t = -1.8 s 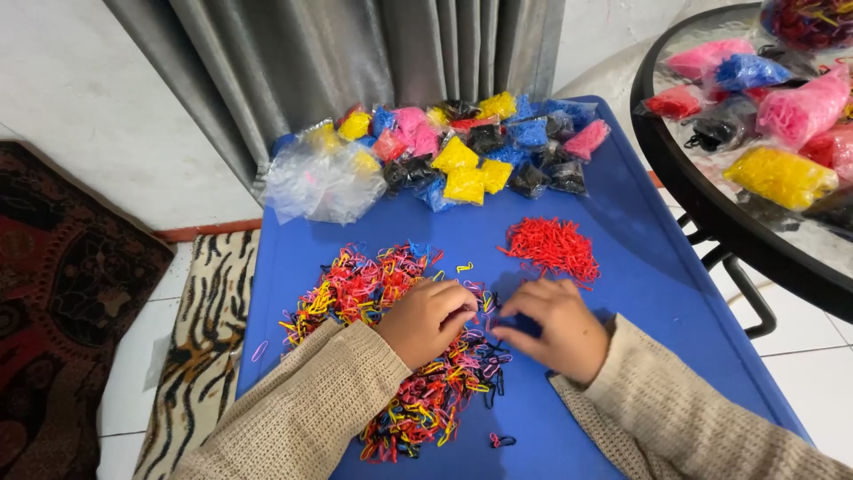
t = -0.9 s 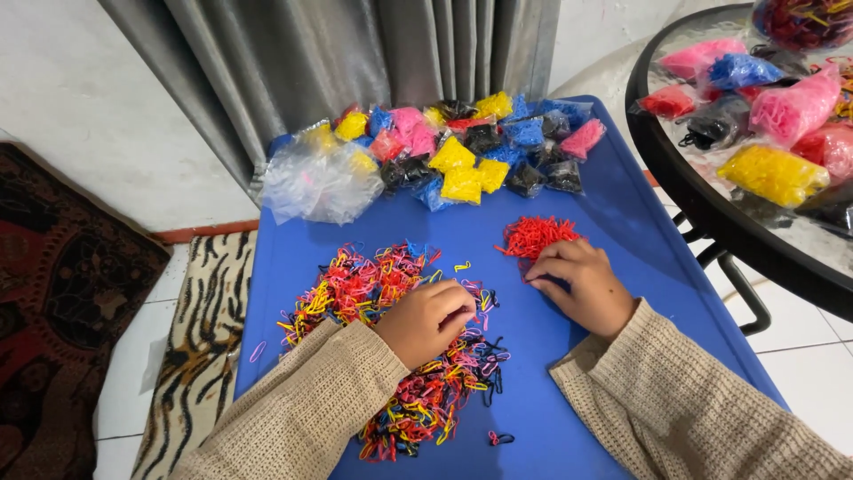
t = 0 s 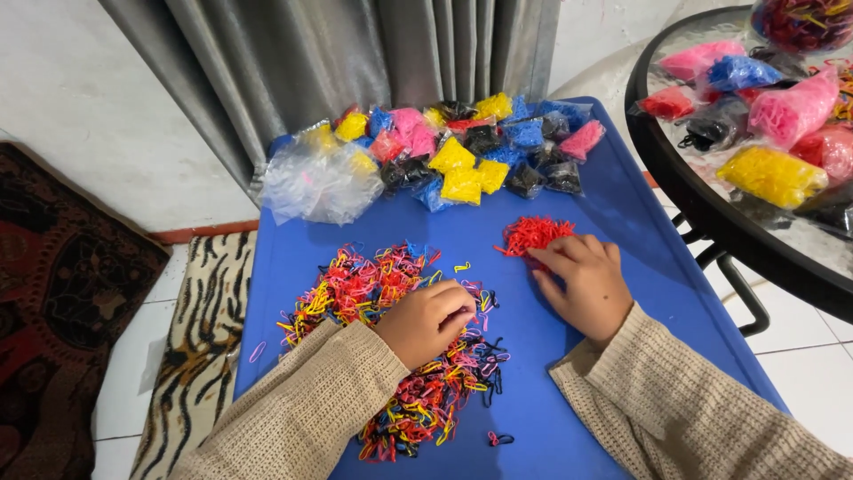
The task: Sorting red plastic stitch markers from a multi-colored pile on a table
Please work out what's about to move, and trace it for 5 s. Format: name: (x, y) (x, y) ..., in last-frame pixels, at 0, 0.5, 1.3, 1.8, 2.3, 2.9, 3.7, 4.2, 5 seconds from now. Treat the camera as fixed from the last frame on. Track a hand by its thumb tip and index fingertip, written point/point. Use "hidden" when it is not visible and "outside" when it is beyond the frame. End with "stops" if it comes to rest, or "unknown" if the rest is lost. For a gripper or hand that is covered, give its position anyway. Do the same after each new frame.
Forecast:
left hand: (467, 313)/(470, 313) (469, 310)/(470, 313) (476, 308)/(476, 305) (472, 306)/(474, 305) (467, 301)/(472, 298) (470, 296)/(474, 299) (476, 327)/(488, 314) (461, 306)/(466, 303) (464, 312)/(473, 301)
right hand: (537, 276)/(533, 256) (533, 352)/(526, 342) (474, 320)/(476, 311) (490, 317)/(491, 309) (504, 310)/(498, 288) (492, 315)/(495, 300) (524, 284)/(510, 255) (517, 297)/(482, 288) (498, 307)/(485, 297)

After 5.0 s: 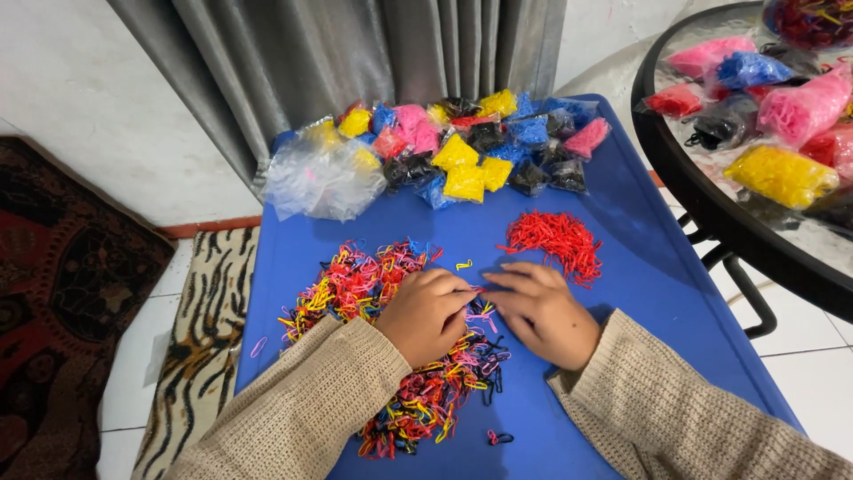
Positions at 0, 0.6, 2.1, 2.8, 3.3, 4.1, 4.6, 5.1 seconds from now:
red stitch marker: (476, 289) (518, 270) (518, 270) (518, 270) hidden hidden hidden hidden
left hand: (464, 311)/(473, 300) (447, 308)/(462, 302) (451, 314)/(472, 296) (449, 318)/(470, 305) (451, 313)/(468, 306) (450, 317)/(466, 310) (445, 298)/(463, 291) (441, 297)/(446, 291)
right hand: (498, 307)/(485, 297) (538, 276)/(528, 256) (488, 335)/(472, 312) (497, 317)/(487, 300) (514, 300)/(511, 278) (496, 305)/(499, 301) (524, 303)/(498, 279) (509, 290)/(492, 264)

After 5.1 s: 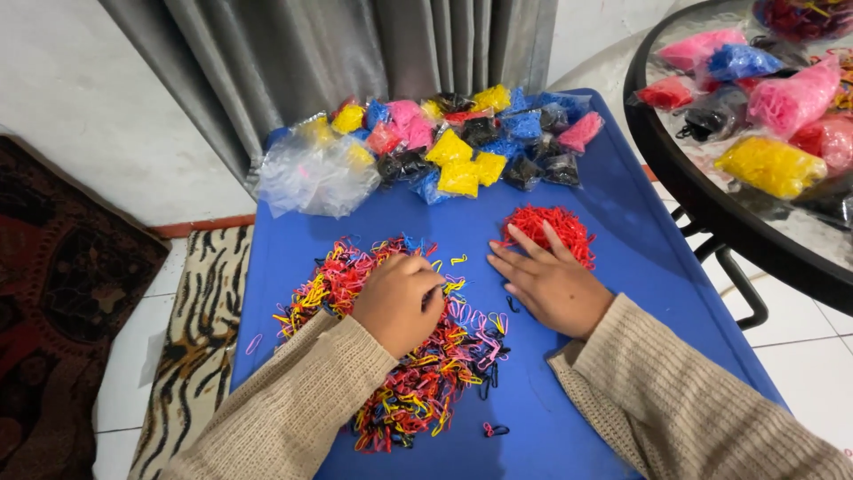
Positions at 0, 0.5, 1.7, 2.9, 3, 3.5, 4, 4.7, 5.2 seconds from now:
red stitch marker: hidden hidden hidden (496, 310) (512, 289) hidden hidden hidden hidden
red stitch marker: hidden hidden hidden hidden hidden (489, 314) (521, 264) hidden hidden
left hand: (437, 292)/(442, 286) (452, 335)/(451, 311) (466, 318)/(467, 312) (486, 324)/(478, 320) (480, 319)/(471, 319) (459, 316)/(455, 309) (456, 337)/(474, 315) (466, 324)/(467, 317) (468, 316)/(466, 314)
right hand: (505, 284)/(488, 259) (510, 298)/(506, 286) (501, 329)/(500, 308) (498, 309)/(496, 304) (512, 293)/(510, 285) (491, 317)/(490, 312) (532, 270)/(527, 264) (495, 312)/(499, 308) (499, 304)/(500, 303)

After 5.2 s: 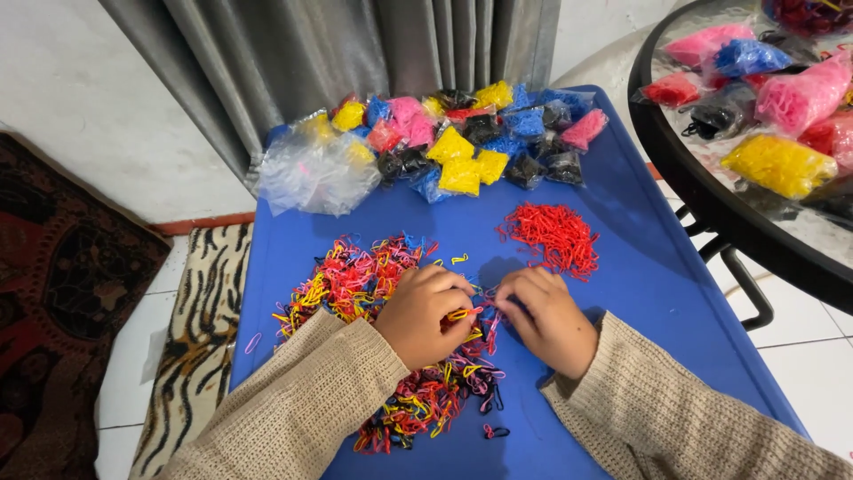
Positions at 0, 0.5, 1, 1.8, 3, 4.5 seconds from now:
red stitch marker: hidden hidden hidden (486, 338) (480, 320) hidden
left hand: (468, 316)/(466, 315) (477, 316)/(471, 316) (478, 319)/(470, 320) (472, 338)/(472, 324) (482, 320)/(478, 317) (457, 319)/(461, 315)
right hand: (500, 305)/(501, 304) (494, 312)/(485, 306) (492, 314)/(484, 309) (489, 348)/(485, 332) (489, 323)/(488, 315) (546, 265)/(543, 246)

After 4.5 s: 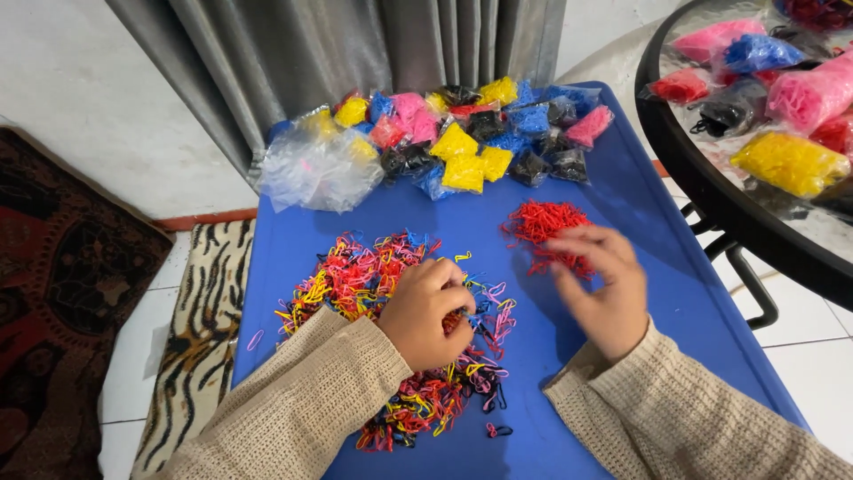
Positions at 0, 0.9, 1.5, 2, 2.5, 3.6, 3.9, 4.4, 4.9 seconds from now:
red stitch marker: hidden (486, 323) (502, 315) (510, 309) (505, 314) hidden hidden hidden hidden
left hand: (461, 318)/(466, 314) (481, 323)/(475, 323) (488, 318)/(486, 315) (481, 306)/(482, 304) (483, 313)/(483, 308) (489, 341)/(483, 336) (487, 327)/(483, 324) (456, 334)/(474, 308) (472, 324)/(474, 322)
right hand: (551, 264)/(549, 245) (513, 309)/(502, 310) (500, 320)/(496, 317) (506, 313)/(500, 313) (503, 315)/(499, 301) (592, 254)/(584, 254) (549, 273)/(541, 262) (508, 323)/(506, 321) (503, 322)/(495, 314)

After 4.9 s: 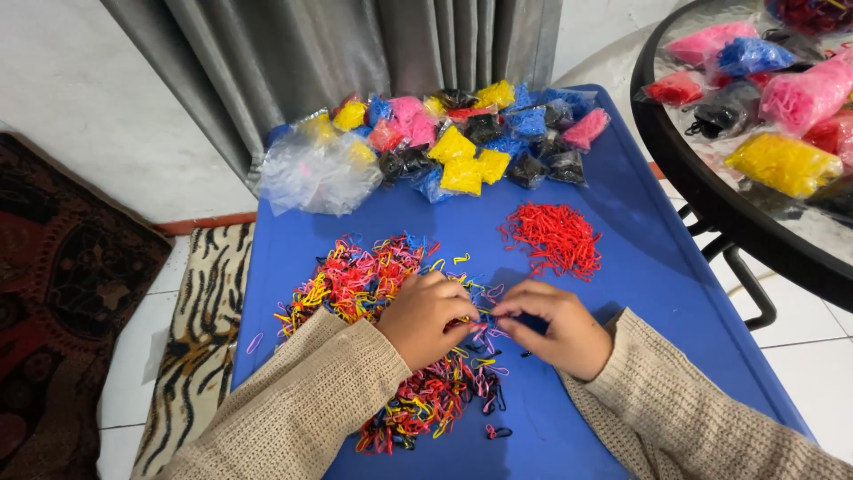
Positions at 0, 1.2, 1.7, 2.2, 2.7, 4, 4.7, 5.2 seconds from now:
red stitch marker: (475, 324) (481, 322) (514, 286) hidden hidden hidden hidden hidden
red stitch marker: hidden hidden hidden hidden hidden hidden (503, 323) (509, 301)
left hand: (469, 325)/(472, 323) (480, 328)/(474, 332) (484, 322)/(480, 321) (470, 310)/(480, 309) (462, 354)/(464, 309) (458, 317)/(468, 310) (471, 329)/(476, 327) (457, 318)/(467, 321)
right hand: (500, 323)/(492, 315) (483, 334)/(482, 323) (520, 288)/(520, 288) (568, 245)/(556, 230) (534, 271)/(521, 256) (500, 328)/(498, 316) (505, 320)/(503, 315) (519, 300)/(516, 293)

